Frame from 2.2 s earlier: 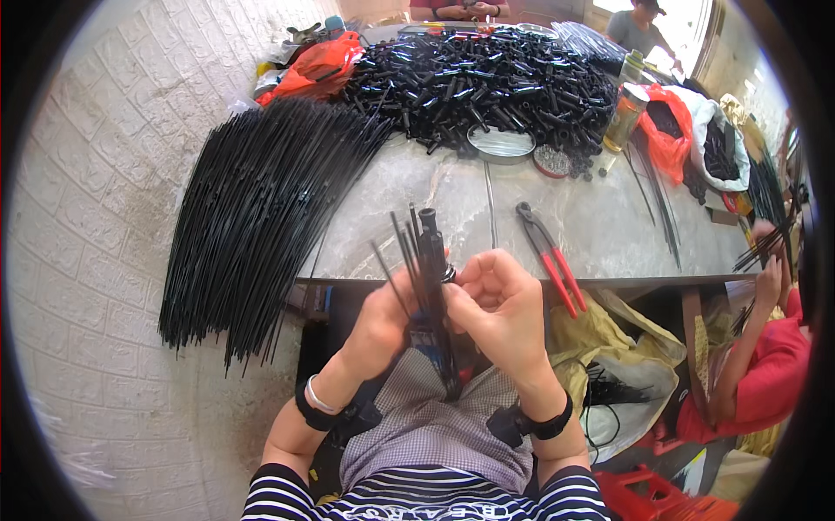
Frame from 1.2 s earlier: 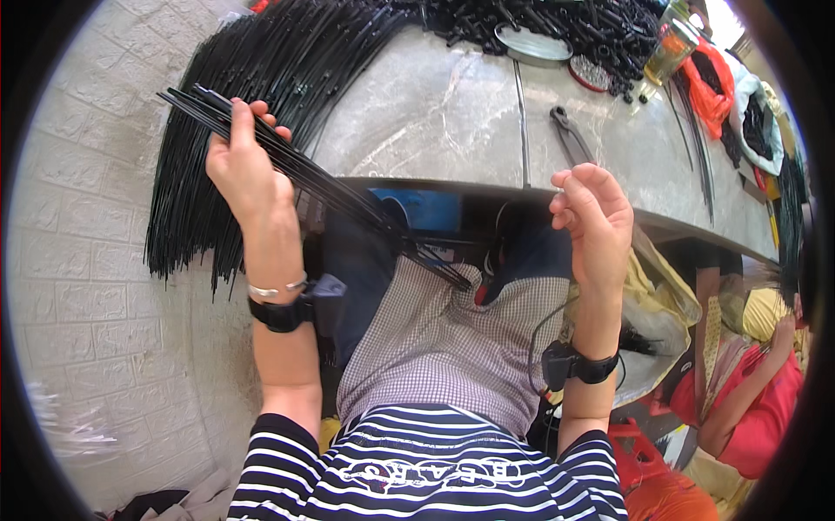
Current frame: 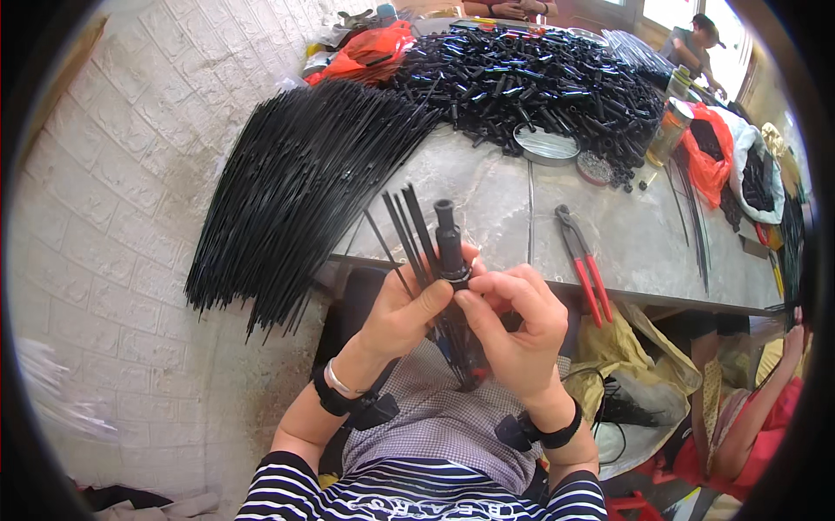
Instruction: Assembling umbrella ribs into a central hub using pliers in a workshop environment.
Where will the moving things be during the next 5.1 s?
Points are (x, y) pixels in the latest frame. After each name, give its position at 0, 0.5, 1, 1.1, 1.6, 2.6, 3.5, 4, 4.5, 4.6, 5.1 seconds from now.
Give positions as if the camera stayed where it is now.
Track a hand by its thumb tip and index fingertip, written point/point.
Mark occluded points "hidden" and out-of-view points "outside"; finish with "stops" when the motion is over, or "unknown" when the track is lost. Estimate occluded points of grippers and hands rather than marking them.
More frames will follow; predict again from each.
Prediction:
left hand: (445, 286)/(468, 247) (434, 285)/(453, 251) (440, 281)/(458, 249) (441, 280)/(457, 248) (451, 282)/(468, 250) (445, 270)/(467, 247) (439, 268)/(467, 248) (430, 267)/(461, 249) (430, 261)/(461, 248) (427, 259)/(455, 245) (422, 254)/(457, 254)
right hand: (467, 298)/(475, 281) (451, 292)/(462, 271) (454, 288)/(462, 276) (456, 286)/(463, 274) (462, 290)/(472, 284) (465, 285)/(474, 273) (463, 283)/(493, 275) (457, 288)/(473, 273) (450, 275)/(474, 269) (447, 275)/(473, 269) (444, 281)/(459, 270)

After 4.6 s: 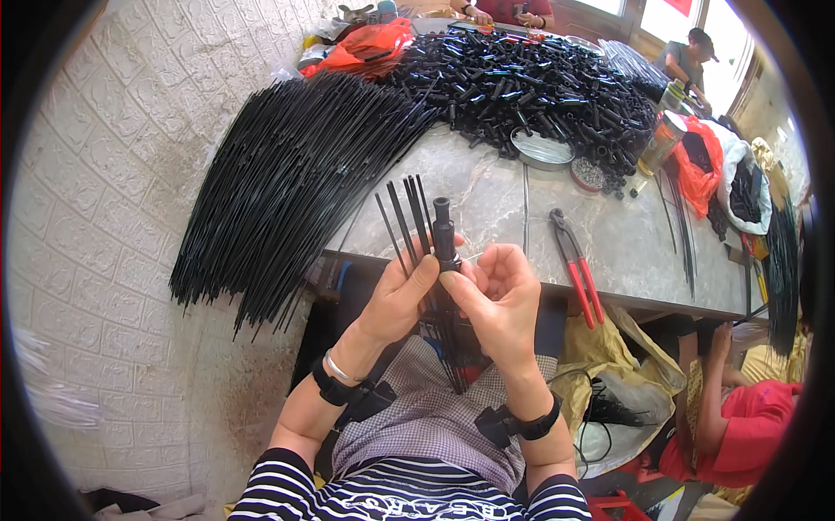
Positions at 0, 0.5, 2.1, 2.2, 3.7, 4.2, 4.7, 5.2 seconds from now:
black umbrella rib bundle with hub: (441, 283) (442, 283) (416, 288) (415, 288) (439, 280) (443, 284) (387, 255) (408, 260)
red-handled pliers: (575, 263) (575, 263) (575, 263) (575, 263) (575, 263) (575, 263) (569, 253) (494, 342)
left hand: (430, 256)/(456, 243) (425, 251)/(458, 252) (361, 254)/(470, 251) (364, 252)/(470, 249) (411, 250)/(474, 247) (410, 254)/(484, 256) (344, 250)/(430, 226) (367, 246)/(456, 242)
right hand: (449, 273)/(474, 267) (447, 279)/(460, 268) (439, 302)/(442, 287) (438, 301)/(442, 287) (447, 300)/(453, 286) (463, 288)/(466, 276) (565, 273)/(584, 251) (522, 372)/(501, 345)

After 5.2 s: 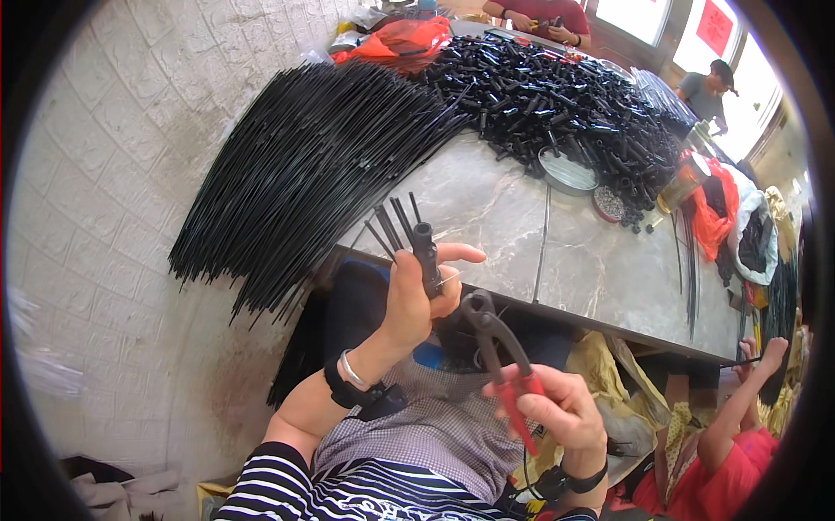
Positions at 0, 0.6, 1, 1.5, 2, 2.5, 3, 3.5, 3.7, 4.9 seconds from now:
black umbrella rib bundle with hub: (427, 271) (427, 293) (429, 273) (431, 270) (433, 265) (435, 276) (459, 288) (450, 291) (452, 300) (454, 276)
red-handled pliers: (502, 365) (481, 372) (462, 362) (458, 352) (460, 347) (577, 271) (572, 283) (572, 283) (572, 283) (508, 322)
left hand: (388, 253)/(475, 257) (388, 290)/(473, 285) (396, 259)/(471, 269) (399, 247)/(474, 267) (407, 238)/(473, 260) (409, 245)/(454, 279) (434, 268)/(468, 301) (428, 281)/(467, 288) (433, 303)/(466, 290) (450, 254)/(473, 282)
right hand: (525, 397)/(506, 367) (509, 398)/(480, 388) (466, 395)/(457, 384) (456, 385)/(457, 356) (463, 374)/(467, 338) (576, 296)/(587, 268) (470, 317)/(490, 291) (466, 313)/(474, 297) (467, 325)/(474, 312) (526, 347)/(525, 304)

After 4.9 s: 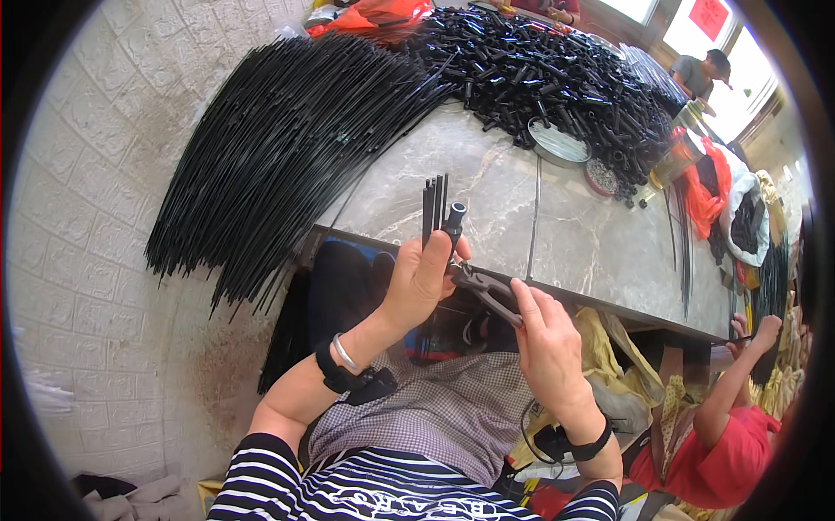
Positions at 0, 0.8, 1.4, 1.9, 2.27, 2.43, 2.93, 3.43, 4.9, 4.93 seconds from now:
black umbrella rib bundle with hub: (444, 254) (451, 262) (451, 267) (449, 265) (445, 268) (445, 264) (444, 263) (441, 268) stops
red-handled pliers: (502, 302) (501, 332) (501, 334) (499, 339) (500, 342) (496, 339) (494, 340) (491, 361) (483, 342) (483, 342)
left hand: (439, 231)/(464, 260) (443, 245)/(470, 268) (437, 268)/(468, 267) (438, 265)/(467, 266) (428, 270)/(467, 270) (434, 266)/(467, 269) (435, 260)/(465, 273) (409, 268)/(467, 289) (420, 273)/(465, 288) (420, 273)/(466, 289)
right hand: (521, 326)/(520, 282) (504, 368)/(517, 336) (509, 376)/(512, 345) (504, 386)/(511, 348) (498, 379)/(521, 363) (510, 380)/(514, 352) (502, 381)/(521, 351) (505, 421)/(477, 385) (490, 381)/(491, 343) (491, 380)/(491, 345)

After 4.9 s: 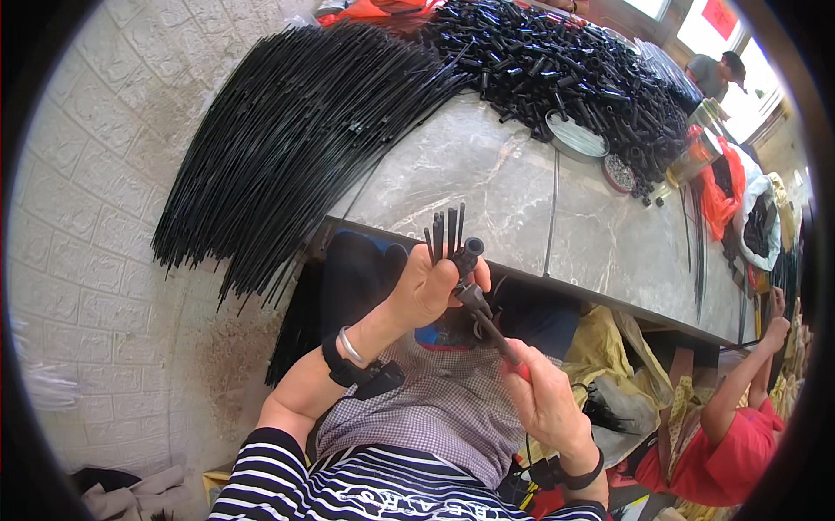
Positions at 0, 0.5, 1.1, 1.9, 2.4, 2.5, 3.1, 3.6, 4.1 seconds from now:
black umbrella rib bundle with hub: (459, 267) (439, 233) (446, 246) (446, 249) (438, 257) (445, 262) (437, 275) (431, 286) (431, 285)
red-handled pliers: (498, 340) (542, 291) (582, 245) stops
left hand: (437, 268)/(482, 284) (416, 223)/(457, 248) (415, 229)/(457, 271) (424, 235)/(457, 271) (415, 242)/(449, 276) (412, 244)/(446, 278) unknown
right hand: (504, 379)/(506, 343) (550, 329)/(554, 297) (625, 181)/(626, 176) (628, 172)/(627, 175) (697, 239)/(690, 255) (747, 371)/(718, 395) unknown

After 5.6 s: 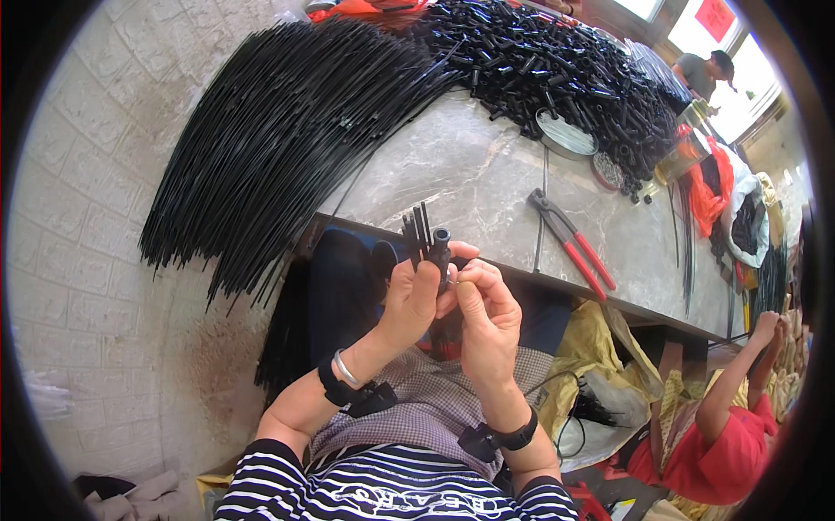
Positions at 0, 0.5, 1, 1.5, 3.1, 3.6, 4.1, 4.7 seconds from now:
black umbrella rib bundle with hub: (436, 267) (431, 272) (430, 277) (421, 269) (413, 268) (428, 266) (373, 228) (360, 321)
red-handled pliers: (571, 241) (571, 241) (571, 241) (570, 228) (490, 358) (477, 339) (587, 239) (609, 253)
left hand: (430, 259)/(469, 253) (427, 264)/(466, 257) (418, 281)/(465, 267) (405, 266)/(440, 274) (387, 254)/(448, 278) (416, 242)/(451, 280) (384, 226)/(422, 230) (142, 267)/(164, 280)
right hand: (461, 285)/(454, 275) (454, 291)/(447, 280) (450, 300)/(465, 279) (577, 254)/(587, 230) (511, 386)/(491, 372) (490, 386)/(490, 364) (585, 275)/(599, 243) (503, 378)/(492, 333)

